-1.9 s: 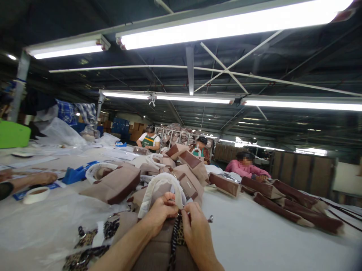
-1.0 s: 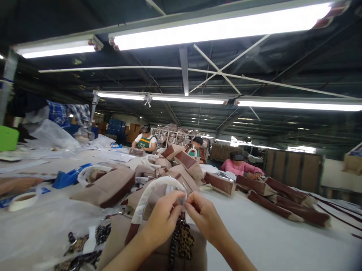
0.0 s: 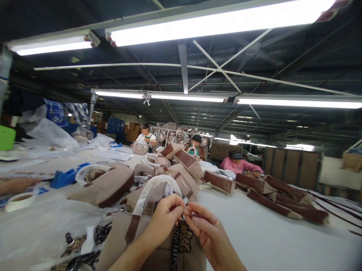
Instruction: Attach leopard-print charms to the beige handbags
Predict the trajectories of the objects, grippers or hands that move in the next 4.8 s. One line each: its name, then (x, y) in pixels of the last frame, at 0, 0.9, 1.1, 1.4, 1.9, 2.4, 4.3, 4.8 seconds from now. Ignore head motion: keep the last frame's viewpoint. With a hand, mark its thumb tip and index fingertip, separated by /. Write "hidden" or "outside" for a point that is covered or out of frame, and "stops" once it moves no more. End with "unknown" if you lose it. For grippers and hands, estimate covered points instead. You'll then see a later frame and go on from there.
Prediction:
beige handbag with white-wrapped handles: (154, 245) (151, 244) (151, 246) (151, 246) (151, 246) (150, 246) (187, 138) hidden
leopard-print charm with braided cord: (183, 236) (186, 242) (185, 245) (185, 246) (186, 247) (187, 243) hidden hidden
left hand: (184, 210)/(185, 212) (186, 214)/(185, 219) (187, 214)/(186, 221) stops
right hand: (193, 217)/(191, 207) (191, 212)/(188, 212) (190, 214)/(186, 218) (190, 214)/(186, 219) (189, 218)/(187, 227) (191, 215)/(189, 224) (194, 158)/(194, 159) (175, 189)/(176, 192)

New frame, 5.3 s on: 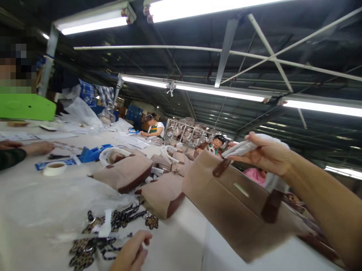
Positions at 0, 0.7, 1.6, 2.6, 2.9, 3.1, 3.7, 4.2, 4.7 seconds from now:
beige handbag with white-wrapped handles: (238, 207) outside outside stops
left hand: (146, 252)/(153, 245) (143, 221)/(141, 217) (191, 232)/(179, 245) outside outside outside outside outside outside
right hand: (252, 135)/(246, 141) (216, 225)/(212, 225) outside/(226, 243) unknown

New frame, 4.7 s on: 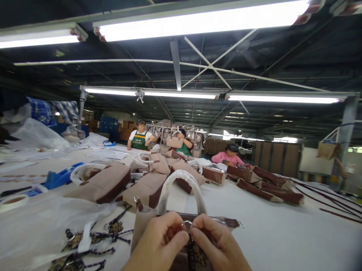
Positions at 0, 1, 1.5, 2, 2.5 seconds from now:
beige handbag with white-wrapped handles: (178, 237) (178, 237) (178, 237) (178, 237) (168, 238)
leopard-print charm with braided cord: (196, 256) (190, 269) (188, 268) (192, 267) (195, 252)
left hand: (189, 230)/(181, 240) (194, 233)/(186, 255) (192, 239)/(185, 250) (194, 235)/(190, 251) (202, 210)/(201, 211)

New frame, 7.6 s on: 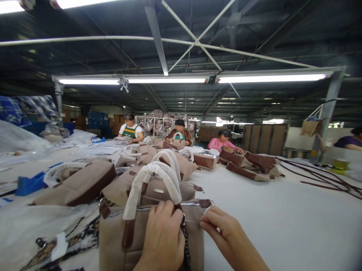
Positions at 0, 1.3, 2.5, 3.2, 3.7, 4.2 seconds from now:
beige handbag with white-wrapped handles: (150, 237) (147, 253) (146, 251) (146, 251) (145, 249) (149, 242)
leopard-print charm with braided cord: (186, 242) (177, 249) (172, 253) (172, 247) (171, 250) (178, 241)
left hand: (175, 230)/(181, 229) (169, 232)/(174, 234) (166, 229)/(170, 237) (171, 214)/(169, 217) (172, 215)/(177, 221) (181, 213)/(181, 215)
right hand: (203, 221)/(205, 235) (199, 228)/(198, 240) (186, 233)/(183, 243) (184, 218)/(179, 212) (185, 222)/(182, 213) (179, 208)/(186, 200)

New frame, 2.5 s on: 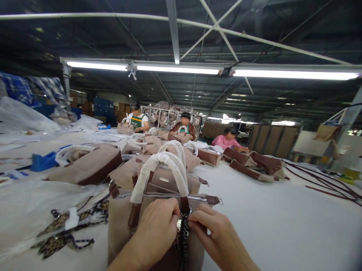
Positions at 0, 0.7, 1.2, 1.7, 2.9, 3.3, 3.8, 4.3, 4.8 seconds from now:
beige handbag with white-wrapped handles: (154, 233) (154, 233) (153, 230) (157, 225) (156, 216) stops
leopard-print charm with braided cord: (180, 237) (180, 232) (180, 234) (187, 227) (182, 220) stops
left hand: (172, 215)/(177, 223) (179, 201)/(176, 204) (179, 203)/(184, 209) (188, 202)/(188, 204) (178, 185)/(181, 189) (194, 208)/(200, 209) (188, 196)/(187, 210) (186, 199)/(184, 213) (183, 195)/(182, 210)
right hand: (192, 220)/(189, 229) (189, 207)/(185, 201) (192, 210)/(189, 202) (186, 197)/(192, 191) (201, 191)/(202, 197) (194, 188)/(196, 198) (204, 190)/(206, 194) (195, 202)/(192, 210) (191, 201)/(189, 210)

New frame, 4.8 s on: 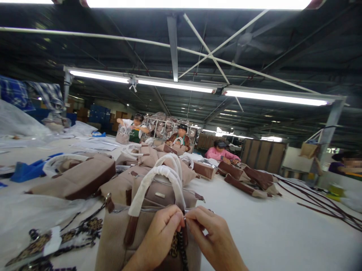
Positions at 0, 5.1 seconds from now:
left hand: (181, 212)/(180, 230) (147, 224)/(147, 227)
right hand: (189, 220)/(186, 230) (140, 264)/(139, 229)

